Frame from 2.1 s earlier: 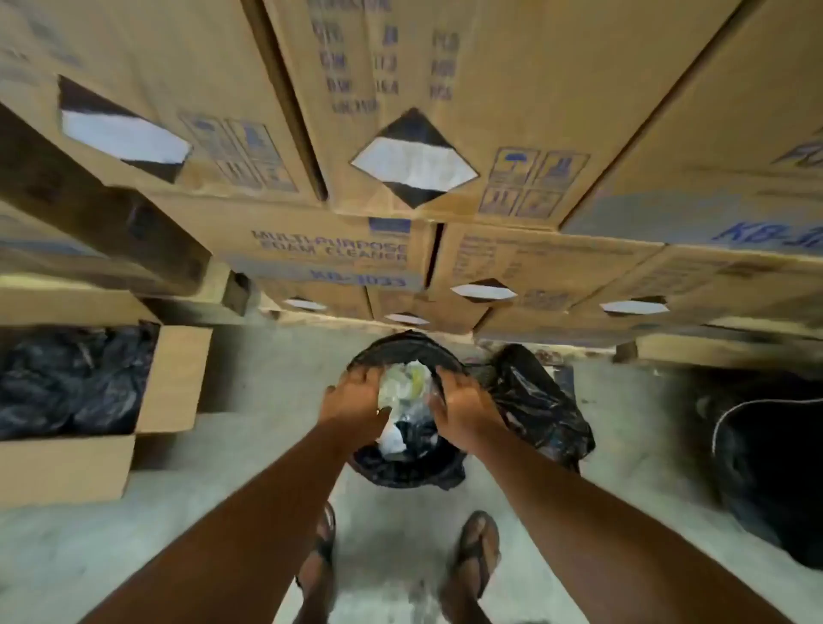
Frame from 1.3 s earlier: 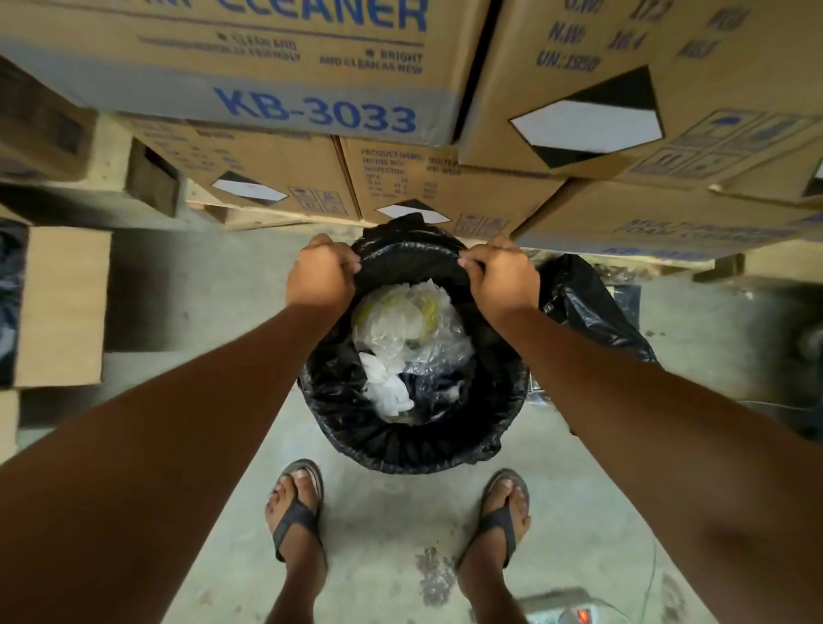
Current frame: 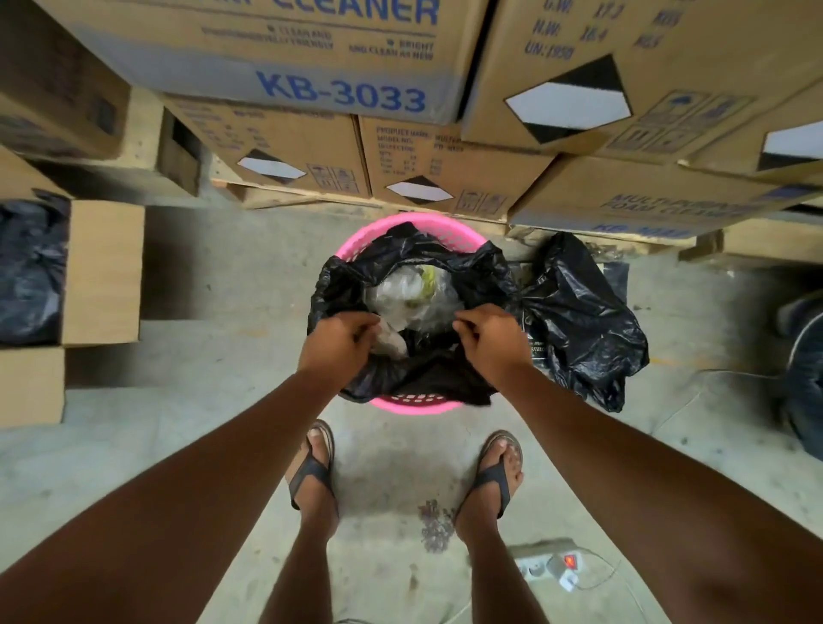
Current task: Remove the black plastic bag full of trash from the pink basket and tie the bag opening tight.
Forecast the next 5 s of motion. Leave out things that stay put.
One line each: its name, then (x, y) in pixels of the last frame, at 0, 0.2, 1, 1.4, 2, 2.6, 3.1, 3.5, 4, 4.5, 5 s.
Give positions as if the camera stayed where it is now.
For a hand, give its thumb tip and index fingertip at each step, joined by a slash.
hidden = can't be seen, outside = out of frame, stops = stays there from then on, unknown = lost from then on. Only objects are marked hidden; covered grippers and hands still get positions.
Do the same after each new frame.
left hand: (373, 329)/(378, 320) (336, 318)/(306, 293) (345, 347)/(289, 311) (339, 315)/(334, 321) (381, 273)/(386, 268) (380, 261)/(400, 257) (404, 285)/(395, 257) (406, 281)/(392, 277) (397, 269)/(395, 257) (396, 257)/(396, 270) (375, 270)/(372, 273)
right hand: (460, 322)/(459, 316) (498, 312)/(518, 283) (497, 320)/(506, 294) (511, 289)/(523, 265) (479, 285)/(482, 286) (455, 262)/(449, 221) (432, 278)/(425, 270) (433, 268)/(429, 262) (421, 283)/(417, 259) (427, 289)/(424, 271) (459, 276)/(461, 275)

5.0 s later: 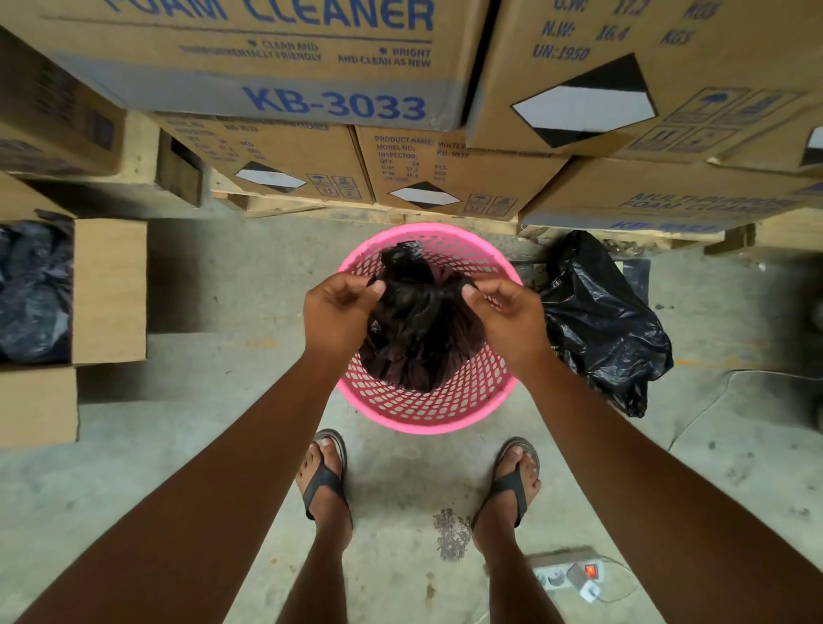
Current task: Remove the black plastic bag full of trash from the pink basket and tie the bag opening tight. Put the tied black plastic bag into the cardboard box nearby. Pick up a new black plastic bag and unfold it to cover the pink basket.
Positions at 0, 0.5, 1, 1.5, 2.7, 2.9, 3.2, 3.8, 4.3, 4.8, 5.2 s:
black plastic bag full of trash: (417, 324) (406, 339) (387, 348) outside outside (33, 290) stops
empty black plastic bag: (604, 319) (604, 319) (604, 319) (604, 319) (604, 319) (604, 319) (604, 319) (604, 319) (610, 333) (736, 376) (466, 385)
left hand: (378, 290)/(374, 293) (403, 294)/(402, 279) (358, 302)/(349, 281) (21, 418)/(9, 385) outside outside (245, 307)/(229, 269) (654, 335)/(639, 311) (597, 348)/(570, 305) (691, 376)/(679, 298) (445, 371)/(429, 315)
right hand: (467, 292)/(469, 291) (415, 306)/(418, 294) (404, 298)/(407, 284) unknown

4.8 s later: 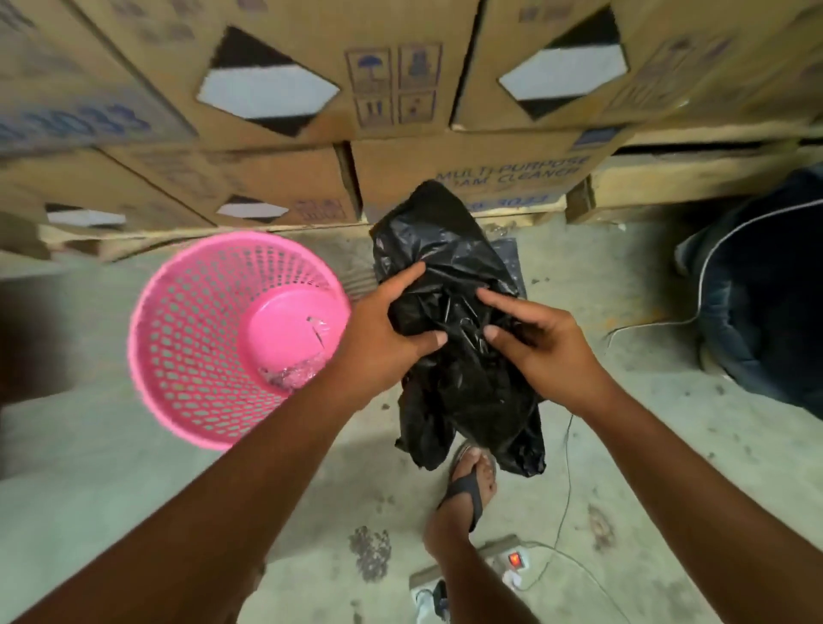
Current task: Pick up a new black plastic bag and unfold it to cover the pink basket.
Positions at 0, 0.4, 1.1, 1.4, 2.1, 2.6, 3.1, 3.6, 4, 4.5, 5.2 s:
empty black plastic bag: (458, 328) (179, 395) (190, 377) (202, 370) (163, 339) (158, 369) (131, 350) (151, 356) (173, 343) (177, 299) (197, 279)
left hand: (446, 338)/(426, 262) (196, 381)/(187, 326) (225, 400)/(244, 369) (255, 437)/(236, 358) (152, 338)/(153, 339) (99, 365)/(100, 377) (155, 359)/(118, 332) (192, 450)/(191, 434) (185, 328)/(198, 313) (137, 304)/(157, 270) (160, 261)/(176, 257)
right hand: (488, 333)/(480, 293) (243, 364)/(233, 327) (255, 347)/(270, 334) (297, 372)/(301, 368) (184, 354)/(192, 289) (214, 373)/(242, 352) (249, 328)/(258, 325) (294, 310)/(283, 306) (272, 304)/(259, 295) (304, 275)/(278, 262) (315, 252)/(299, 248)

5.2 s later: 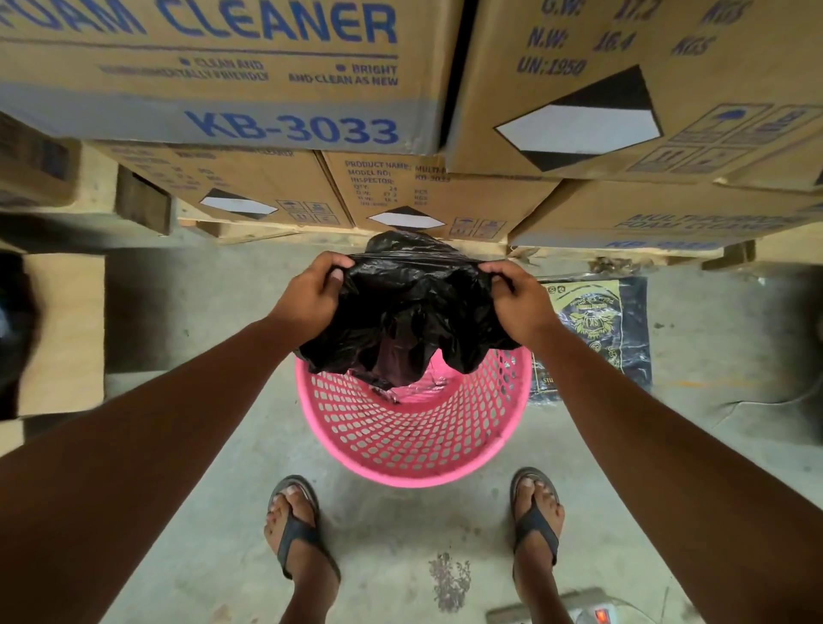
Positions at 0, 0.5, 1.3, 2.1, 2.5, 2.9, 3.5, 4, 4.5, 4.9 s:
empty black plastic bag: (411, 311) (413, 312) (417, 315) (411, 323) (410, 326) (406, 351) stops
left hand: (340, 273)/(351, 269) (356, 287)/(339, 251) (364, 362)/(330, 289) (328, 364)/(283, 309) (298, 398)/(302, 389) (304, 436)/(304, 426) (319, 461)/(306, 451) (312, 507)/(301, 458) (344, 489)/(347, 450) (342, 484)/(351, 471)
right hand: (495, 283)/(476, 276) (495, 254)/(489, 289) (471, 318)/(514, 275) (542, 313)/(535, 308) (536, 374)/(525, 360) (524, 420)/(520, 395) (509, 449)/(521, 424) (503, 472)/(512, 407) (503, 462)/(498, 429) (493, 463)/(489, 450)

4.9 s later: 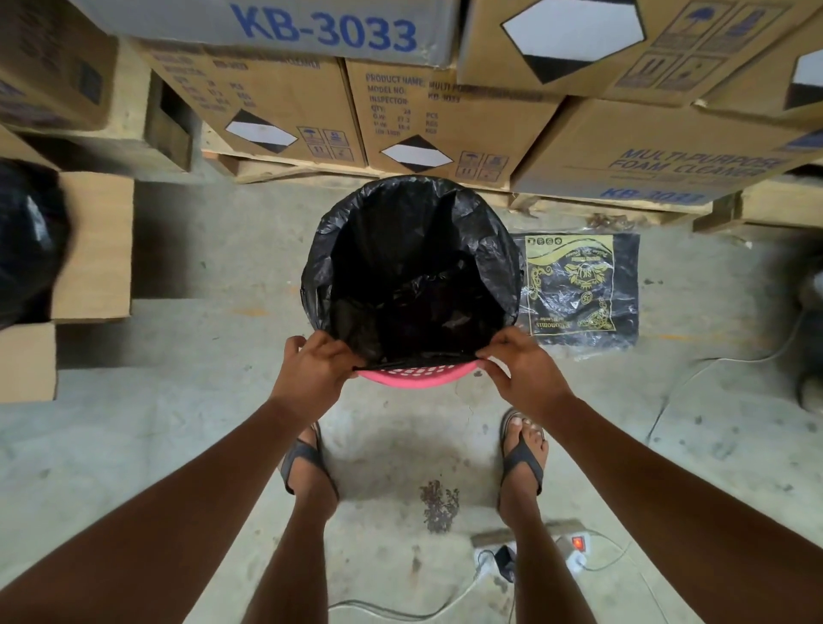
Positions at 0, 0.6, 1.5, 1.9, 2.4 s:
empty black plastic bag: (411, 274) (412, 280) (396, 268) (396, 275) (396, 280)
left hand: (349, 376)/(357, 366) (345, 381)/(343, 375) (354, 339)/(316, 302) (349, 330)/(339, 277) (361, 312)/(353, 276)
right hand: (485, 365)/(482, 353) (480, 384)/(479, 385) (447, 347)/(447, 319) (430, 317)/(439, 288) (439, 313)/(431, 274)

